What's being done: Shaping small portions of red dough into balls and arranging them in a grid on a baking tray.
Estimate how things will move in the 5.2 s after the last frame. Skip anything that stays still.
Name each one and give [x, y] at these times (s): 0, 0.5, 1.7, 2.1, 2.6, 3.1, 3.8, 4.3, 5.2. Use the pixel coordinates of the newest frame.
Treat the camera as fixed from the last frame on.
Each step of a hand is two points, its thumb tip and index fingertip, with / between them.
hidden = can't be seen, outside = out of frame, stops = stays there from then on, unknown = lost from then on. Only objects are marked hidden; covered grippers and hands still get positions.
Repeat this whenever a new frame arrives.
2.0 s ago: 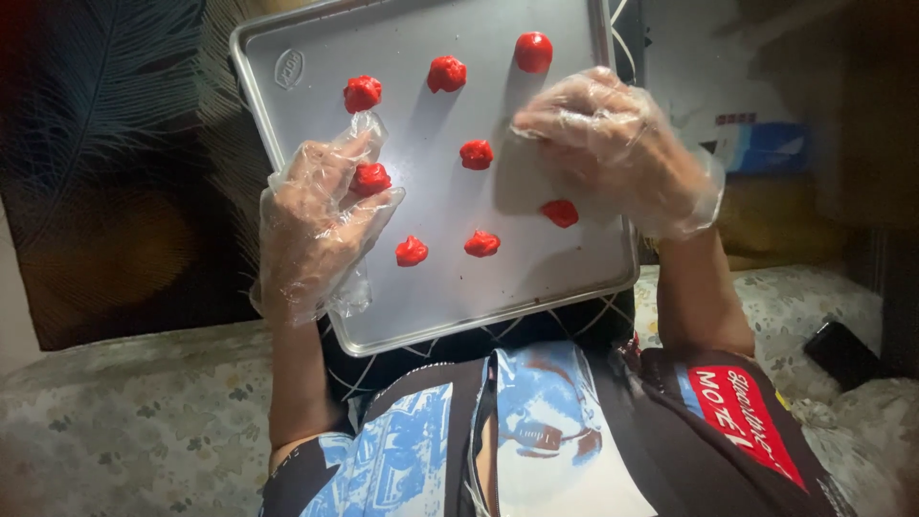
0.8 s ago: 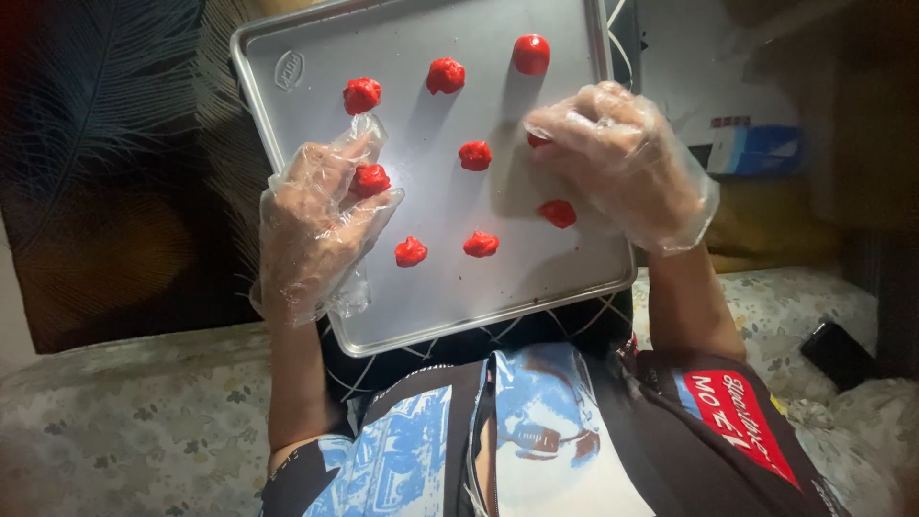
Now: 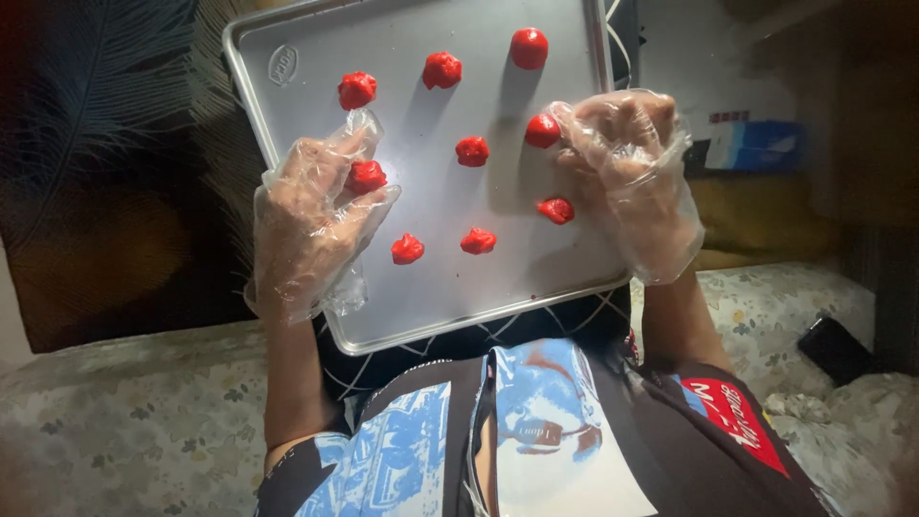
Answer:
left hand: [385, 185]/[367, 131] [382, 186]/[366, 134] [384, 188]/[365, 134] [388, 187]/[367, 134] [386, 186]/[364, 130] [385, 186]/[365, 129] [386, 185]/[368, 132] [384, 185]/[366, 131] [279, 226]/[240, 202]
right hand: [563, 145]/[555, 107] [580, 139]/[569, 98] [601, 89]/[588, 83] [532, 143]/[531, 130] [558, 143]/[550, 104] [570, 167]/[562, 119] [544, 141]/[517, 127] [532, 134]/[520, 132] [650, 140]/[630, 121]

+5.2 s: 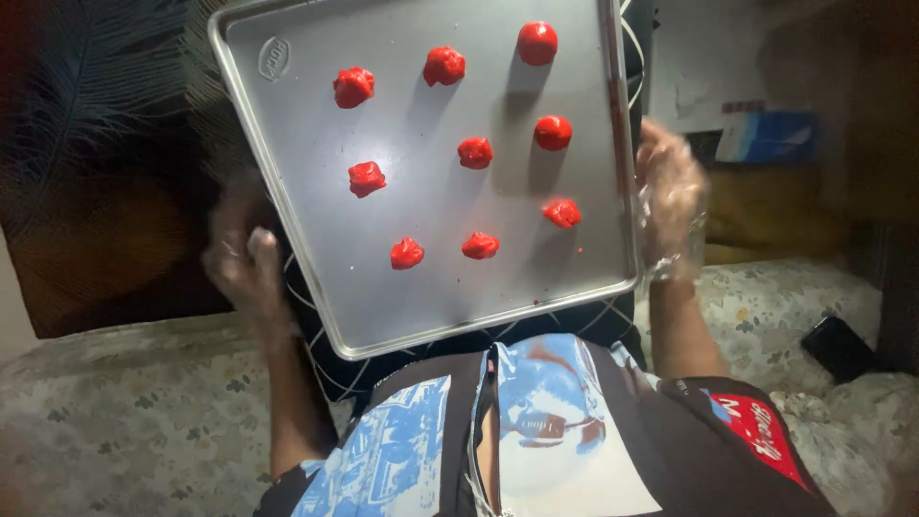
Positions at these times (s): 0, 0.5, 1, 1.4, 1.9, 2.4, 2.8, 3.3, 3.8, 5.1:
left hand: [276, 227]/[235, 201] [276, 214]/[249, 181] [300, 190]/[247, 164] [278, 166]/[250, 137] [269, 161]/[244, 121] [270, 165]/[243, 125] [271, 167]/[239, 123] [263, 135]/[225, 89] [264, 140]/[255, 67] [310, 115]/[296, 71]
right hand: [664, 144]/[643, 121] [618, 186]/[616, 155] [636, 150]/[642, 131] [536, 134]/[537, 126] [554, 134]/[545, 125] [555, 134]/[567, 122] [560, 110]/[565, 127] [543, 141]/[550, 132] [545, 157]/[537, 129] [539, 131]/[538, 126]

